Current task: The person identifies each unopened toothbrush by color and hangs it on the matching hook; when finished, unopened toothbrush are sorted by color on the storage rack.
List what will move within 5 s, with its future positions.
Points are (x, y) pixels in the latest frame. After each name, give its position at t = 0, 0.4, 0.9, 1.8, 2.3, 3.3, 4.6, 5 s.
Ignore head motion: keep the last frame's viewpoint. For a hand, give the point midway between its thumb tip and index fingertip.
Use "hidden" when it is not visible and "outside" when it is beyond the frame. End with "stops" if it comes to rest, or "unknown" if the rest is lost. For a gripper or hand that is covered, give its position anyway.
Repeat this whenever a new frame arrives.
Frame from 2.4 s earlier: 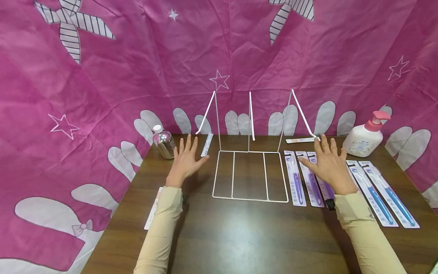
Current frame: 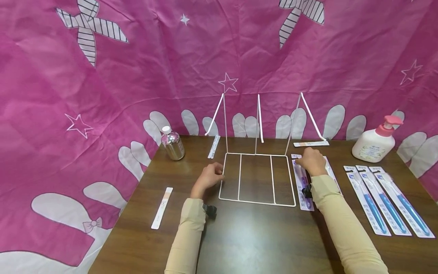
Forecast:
purple toothbrush in blister pack: (302, 182) (302, 181) (305, 180) (312, 178) (321, 174) (334, 166) (278, 175) (265, 173)
right hand: (299, 162) (299, 162) (301, 160) (312, 159) (325, 152) (347, 144) (280, 156) (265, 158)

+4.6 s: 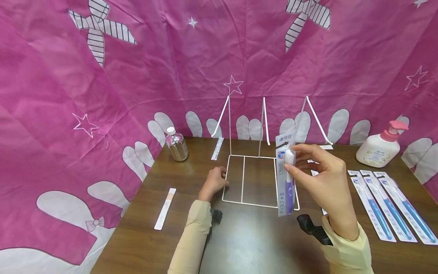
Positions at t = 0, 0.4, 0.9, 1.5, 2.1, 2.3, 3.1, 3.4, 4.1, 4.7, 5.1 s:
purple toothbrush in blister pack: (285, 177) (272, 174) (270, 170) (267, 156) (266, 137) (266, 134) (263, 126) stops
right hand: (287, 159) (272, 160) (269, 156) (266, 144) (265, 124) (265, 121) (264, 114) (264, 116) (280, 142) (309, 158) (317, 166)

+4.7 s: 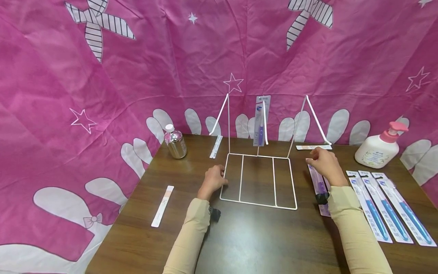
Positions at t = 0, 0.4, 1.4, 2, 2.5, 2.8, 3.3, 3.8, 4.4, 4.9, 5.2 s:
purple toothbrush in blister pack: (320, 186) (320, 186) (323, 185) (325, 184) (327, 178) (331, 175) (344, 169) (347, 172) (308, 170) (279, 174) (272, 174)
right hand: (307, 157) (315, 166) (320, 167) (321, 163) (327, 157) (333, 155) (352, 152) (359, 153) (320, 155) (283, 160) (274, 160)

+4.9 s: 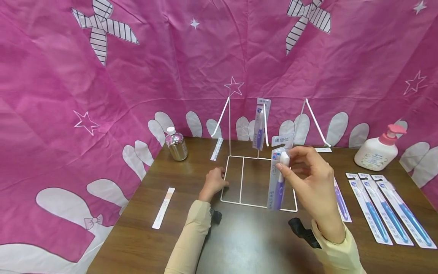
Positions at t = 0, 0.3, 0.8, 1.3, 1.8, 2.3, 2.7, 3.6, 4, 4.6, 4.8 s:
purple toothbrush in blister pack: (279, 174) (273, 174) (268, 171) (266, 163) (265, 150) (265, 140) (264, 133) (261, 129) stops
right hand: (283, 160) (274, 161) (268, 159) (266, 152) (266, 141) (265, 130) (264, 122) (265, 122) (275, 135) (301, 153) (308, 158)

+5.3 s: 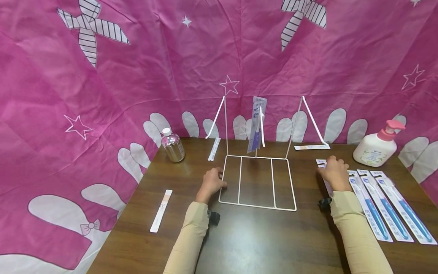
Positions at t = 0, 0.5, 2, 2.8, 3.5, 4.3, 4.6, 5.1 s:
purple toothbrush in blister pack: (329, 187) (329, 187) (337, 168) (336, 167) (289, 180) (266, 174) (265, 170) (263, 157)
right hand: (323, 167) (330, 171) (342, 147) (342, 151) (291, 163) (265, 162) (264, 158) (263, 146)

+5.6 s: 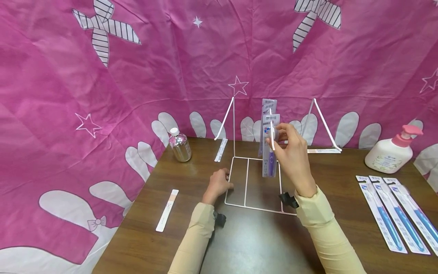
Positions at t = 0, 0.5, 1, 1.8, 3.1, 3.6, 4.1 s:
purple toothbrush in blister pack: (270, 147) (269, 142) (269, 140) (266, 135) stops
right hand: (271, 134) (269, 127) (270, 125) (273, 130) (345, 171) (373, 190) (376, 189)

